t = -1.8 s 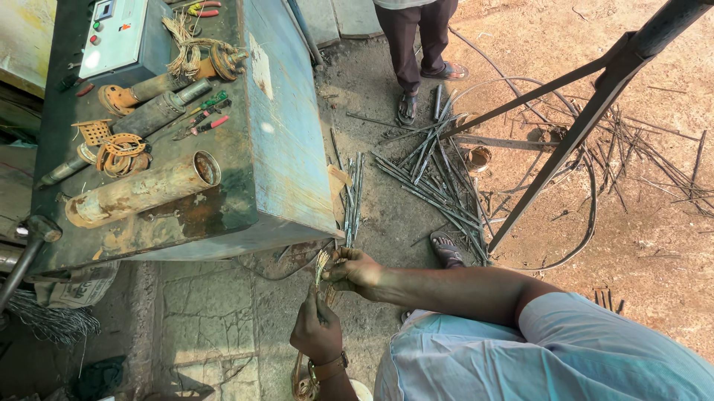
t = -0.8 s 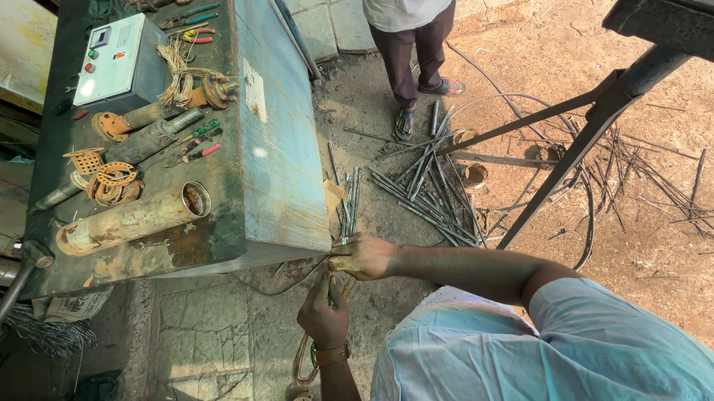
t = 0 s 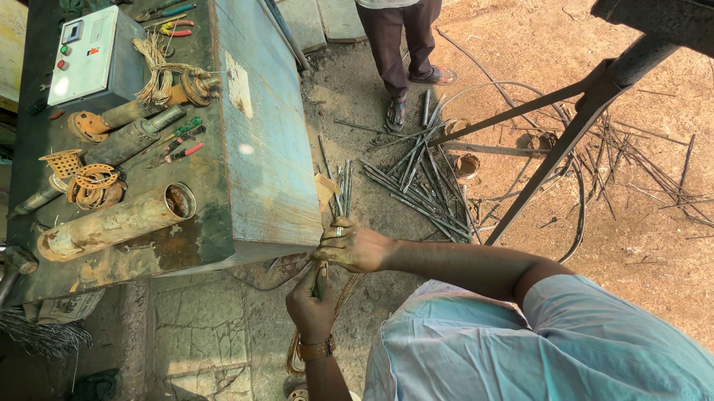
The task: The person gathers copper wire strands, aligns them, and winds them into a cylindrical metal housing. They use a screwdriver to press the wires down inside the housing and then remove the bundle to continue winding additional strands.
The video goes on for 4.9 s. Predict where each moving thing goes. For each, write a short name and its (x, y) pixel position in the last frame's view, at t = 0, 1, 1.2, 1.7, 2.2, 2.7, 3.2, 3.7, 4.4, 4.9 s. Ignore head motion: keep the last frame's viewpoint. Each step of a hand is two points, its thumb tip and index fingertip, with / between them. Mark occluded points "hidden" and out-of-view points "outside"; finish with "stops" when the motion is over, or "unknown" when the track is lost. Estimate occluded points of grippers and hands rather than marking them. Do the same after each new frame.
long bundle of copper wire strands: (324, 314) (327, 322) (323, 319) (324, 313) (317, 316) (321, 293) (325, 259) (302, 254) (322, 257) (319, 165)
left hand: (322, 273)/(317, 258) (321, 281)/(316, 267) (324, 280)/(319, 268) (323, 279)/(319, 272) (323, 280)/(309, 268) (332, 265)/(327, 257) (341, 233)/(338, 227) (289, 254)/(285, 247) (254, 286)/(250, 276) (250, 265)/(247, 260)
right hand: (331, 263)/(316, 255) (339, 267)/(323, 263) (338, 264)/(324, 259) (332, 274)/(325, 264) (331, 270)/(324, 265) (340, 253)/(334, 248) (349, 227)/(347, 221) (352, 165)/(347, 164) (354, 259)/(337, 262) (342, 188)/(337, 183)

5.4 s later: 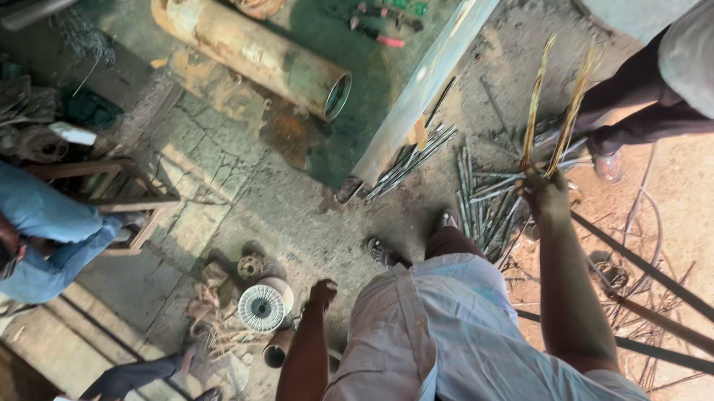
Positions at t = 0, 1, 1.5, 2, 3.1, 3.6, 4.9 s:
rusty cylindrical metal housing: (252, 51) (252, 51) (252, 51) (252, 51) (247, 39) (243, 44) (251, 35)
left hand: (345, 284)/(346, 277) (391, 239)/(389, 232) (383, 228)/(379, 224) (315, 219)/(310, 214) (324, 53)/(320, 59) (322, 63)/(317, 64) (322, 57)/(319, 59)

